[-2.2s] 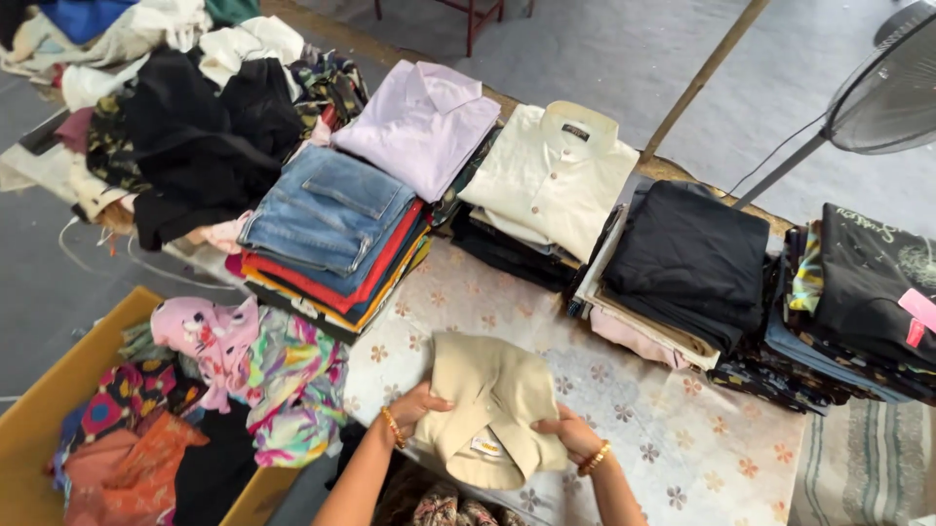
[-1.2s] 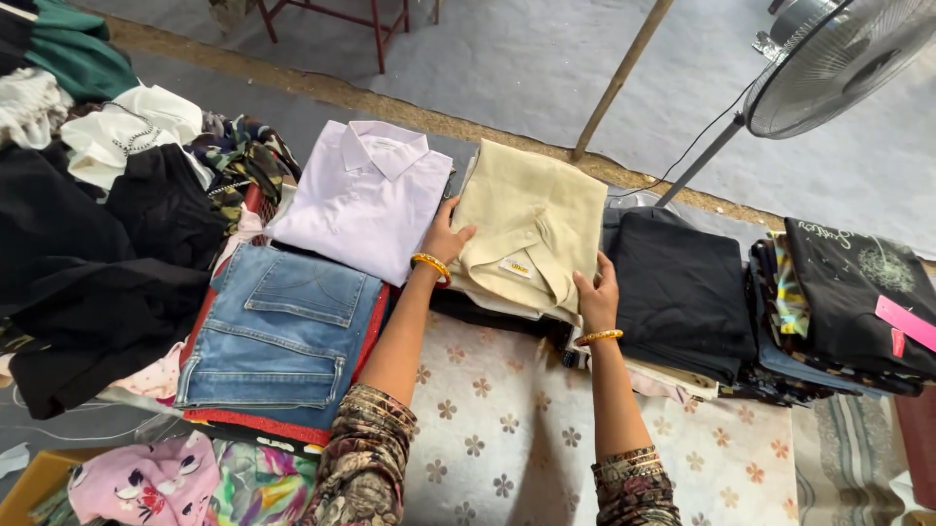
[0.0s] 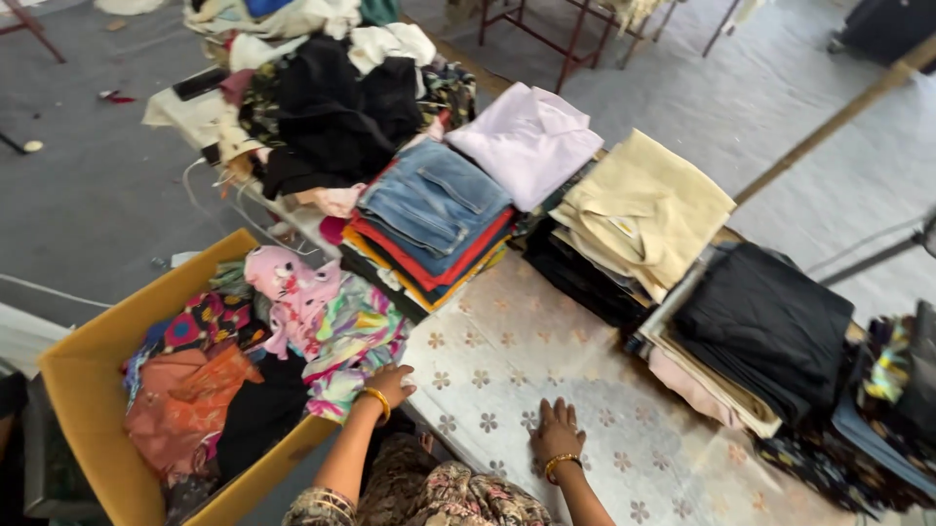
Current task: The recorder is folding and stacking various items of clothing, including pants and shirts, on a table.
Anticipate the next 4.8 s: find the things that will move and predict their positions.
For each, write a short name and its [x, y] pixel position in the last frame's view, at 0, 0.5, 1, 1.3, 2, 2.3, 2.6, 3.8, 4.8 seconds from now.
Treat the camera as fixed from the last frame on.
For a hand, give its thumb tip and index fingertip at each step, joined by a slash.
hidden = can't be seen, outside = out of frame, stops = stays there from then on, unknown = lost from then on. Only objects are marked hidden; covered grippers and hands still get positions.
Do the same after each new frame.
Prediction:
green and yellow camouflage pants: hidden hidden hidden hidden [390, 135] [399, 125] [382, 30] [643, 419] [556, 371]
loose black garment: [339, 114] [339, 114] [339, 114] [336, 112] [299, 143] stops
left hand: [416, 391]/[414, 369] [360, 282]/[361, 273] [395, 140]/[396, 126] [355, 123]/[358, 121] [388, 147]/[395, 140] [370, 115]/[368, 111] outside [511, 283]/[517, 279] [514, 326]/[524, 309]
right hand: [537, 434]/[546, 400] [494, 405]/[508, 372] [484, 409]/[505, 363] [493, 407]/[507, 365] [488, 409]/[502, 366] [497, 411]/[509, 372] [491, 409]/[506, 369] [590, 469]/[593, 480] [596, 416]/[638, 419]

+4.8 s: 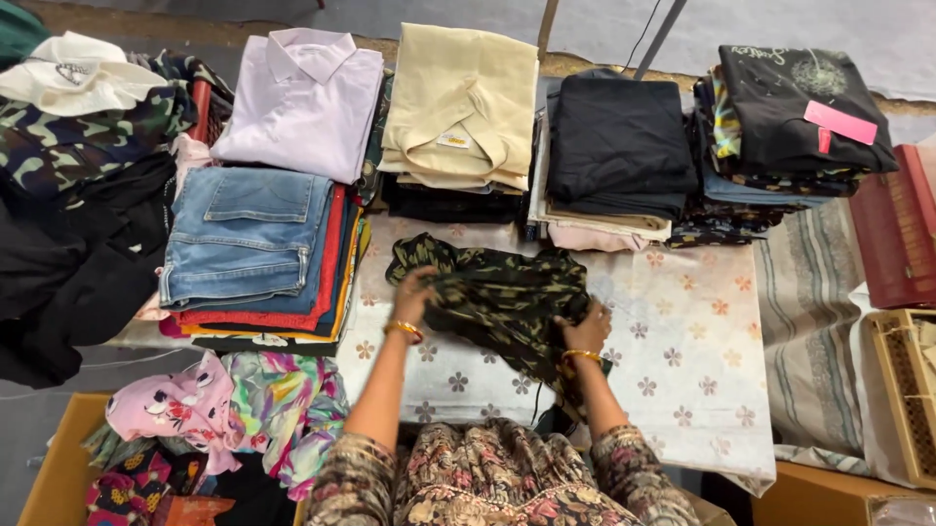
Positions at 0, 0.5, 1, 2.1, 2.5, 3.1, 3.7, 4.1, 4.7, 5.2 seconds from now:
green and yellow camouflage pants: [500, 304] [471, 287] [462, 304] [468, 307] [512, 312] [504, 325] [503, 323] [509, 321] [489, 321] [494, 332]
left hand: [438, 290]/[437, 268] [498, 316]/[483, 268] [435, 304]/[433, 264] [472, 342]/[477, 318] [475, 349]/[483, 325] [473, 337]/[469, 315] [491, 349]/[491, 347] [462, 301]/[475, 291] [476, 338]/[490, 328] [442, 358]/[448, 332]
right hand: [557, 315]/[591, 295] [497, 314]/[503, 291] [518, 325]/[521, 314] [522, 353]/[524, 334] [592, 301]/[600, 294] [551, 308]/[556, 290] [518, 378]/[504, 357] [515, 393]/[518, 373] [549, 334]/[531, 312] [551, 317]/[558, 305]

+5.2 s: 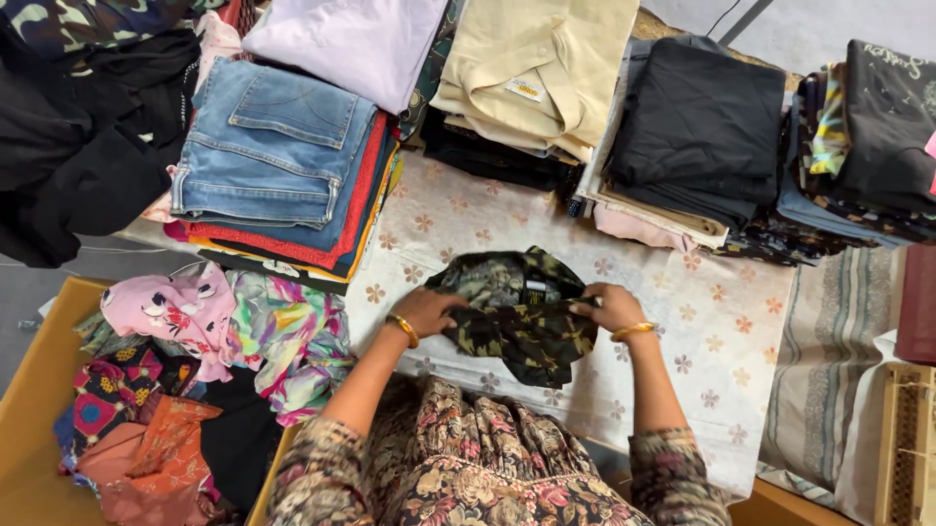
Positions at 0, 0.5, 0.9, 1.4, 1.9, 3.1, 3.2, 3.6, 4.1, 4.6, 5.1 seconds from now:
green and yellow camouflage pants: [515, 311] [516, 310] [515, 314] [544, 305] [570, 304] [615, 252] [655, 253] [624, 201] [576, 271] [527, 274] [533, 279]
left hand: [456, 326]/[467, 300] [470, 303]/[466, 288] [496, 290]/[487, 285] [521, 320]/[520, 291] [551, 272]/[561, 265] [669, 271]/[641, 163] [733, 296]/[706, 166] [655, 229]/[640, 64] [417, 237]/[412, 172] [410, 285]/[400, 249] [413, 295]/[392, 262]
right hand: [576, 308]/[586, 297] [548, 302]/[557, 283] [535, 283]/[555, 252] [615, 268]/[621, 259] [693, 280]/[699, 277] [518, 310]/[538, 287] [529, 297]/[542, 282] [730, 312]/[738, 309] [662, 359]/[673, 347] [671, 339]/[700, 335] [766, 350]/[797, 347]

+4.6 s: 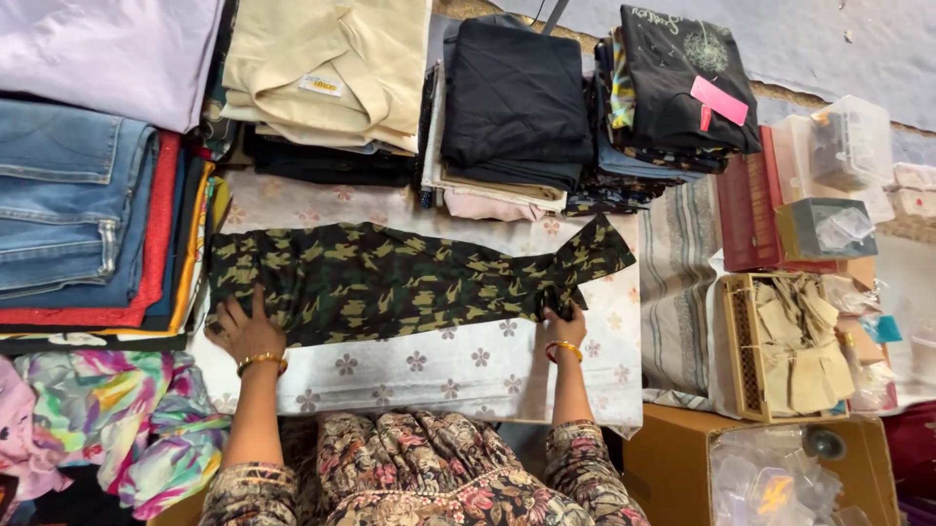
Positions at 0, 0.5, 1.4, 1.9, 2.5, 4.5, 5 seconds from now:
green and yellow camouflage pants: [402, 281] [409, 285] [407, 297] [402, 307] [403, 305] [458, 283] [472, 271]
left hand: [274, 323]/[251, 286] [280, 333]/[243, 304] [244, 339]/[239, 320] [270, 331]/[249, 318] [267, 331]/[250, 318] [218, 302]/[208, 315] [224, 230]/[210, 245]
right hand: [553, 310]/[577, 300] [634, 299]/[657, 291] [640, 360]/[637, 362] [634, 316]/[649, 308] [604, 341]/[623, 321] [669, 293]/[681, 291] [701, 255]/[712, 246]

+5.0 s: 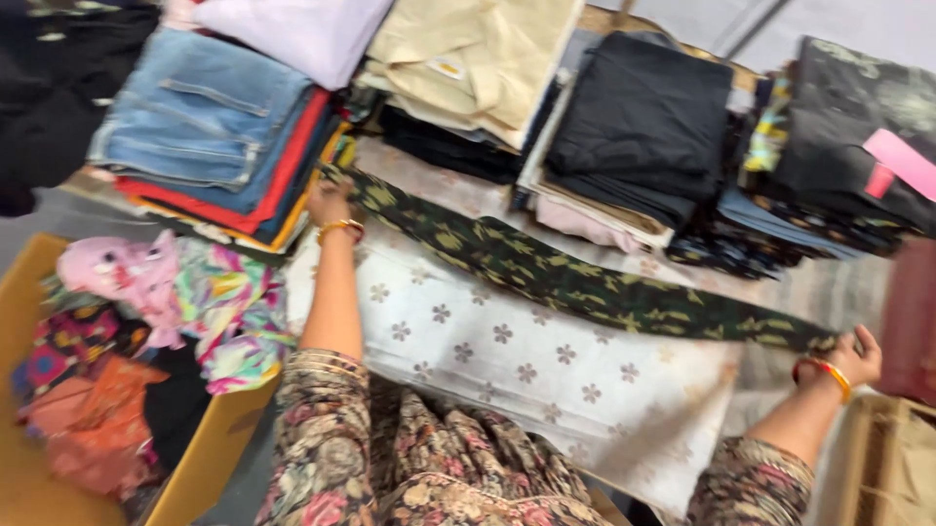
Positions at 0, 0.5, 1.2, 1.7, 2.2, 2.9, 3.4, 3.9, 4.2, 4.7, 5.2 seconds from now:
green and yellow camouflage pants: [556, 275] [513, 286] [476, 272] [455, 279] [454, 281] [507, 292] [485, 282] stops
left hand: [348, 180]/[334, 189] [336, 256]/[311, 249] [467, 262]/[478, 270] [422, 272]/[413, 257] [385, 253]/[376, 243] [433, 279]/[424, 266] [404, 271]/[397, 247] [448, 298]/[452, 263] stops
right hand: [848, 335]/[867, 328] [780, 401]/[789, 395] [512, 331]/[517, 300] [560, 333]/[587, 312] [541, 322]/[574, 310] [606, 324]/[625, 323] [500, 309]/[519, 284] [565, 296]/[585, 269] [596, 282]/[611, 262] [602, 279]/[616, 268] [582, 267]/[597, 248]

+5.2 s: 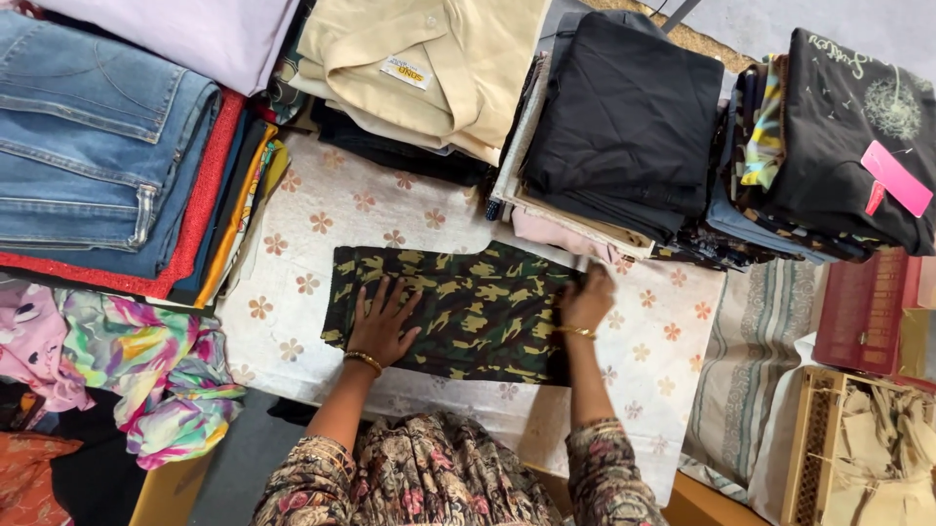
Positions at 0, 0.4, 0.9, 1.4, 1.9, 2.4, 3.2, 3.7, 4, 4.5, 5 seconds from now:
green and yellow camouflage pants: [465, 311] [460, 311] [464, 301] [478, 298] [467, 299] [413, 283] [405, 286] [415, 284] [436, 249] [432, 283] [428, 282]
left hand: [418, 327]/[419, 290] [416, 328]/[416, 290] [384, 294]/[376, 271] [376, 288]/[355, 270] [400, 304]/[396, 275] [385, 270]/[401, 267] [353, 281]/[336, 273] [392, 272]/[390, 252] [439, 305]/[460, 267] [395, 318]/[384, 302] [388, 324]/[375, 305]
right hand: [562, 284]/[578, 265] [518, 324]/[544, 292] [542, 320]/[571, 297] [529, 327]/[552, 305] [557, 326]/[598, 313] [421, 323]/[433, 290] [440, 336]/[451, 302] [484, 336]/[494, 306] [515, 339]/[526, 314] [474, 332]/[489, 309] [469, 317]/[485, 309]

